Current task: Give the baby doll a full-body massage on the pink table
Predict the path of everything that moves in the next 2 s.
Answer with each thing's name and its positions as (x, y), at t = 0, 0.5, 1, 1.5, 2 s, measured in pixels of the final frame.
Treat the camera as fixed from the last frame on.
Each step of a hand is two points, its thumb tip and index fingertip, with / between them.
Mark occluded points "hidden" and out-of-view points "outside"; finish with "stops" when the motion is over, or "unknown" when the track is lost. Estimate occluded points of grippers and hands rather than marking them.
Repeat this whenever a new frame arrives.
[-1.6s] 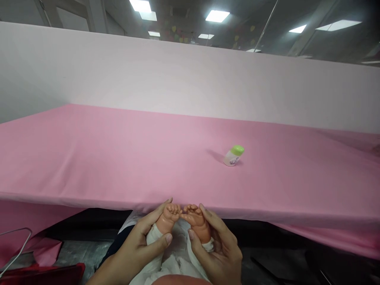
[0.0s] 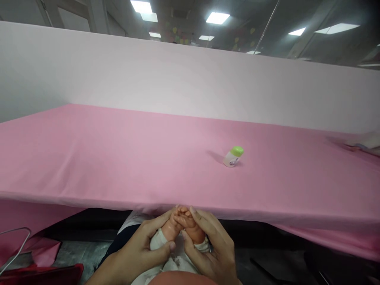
left hand: (173, 244)/(176, 207) (160, 238)/(160, 205) (158, 232)/(166, 204) (166, 240)/(174, 207) (167, 240)/(172, 206)
right hand: (190, 227)/(191, 209) (197, 224)/(205, 206) (192, 229)/(192, 216) (189, 229)/(189, 217) (190, 231)/(186, 216)

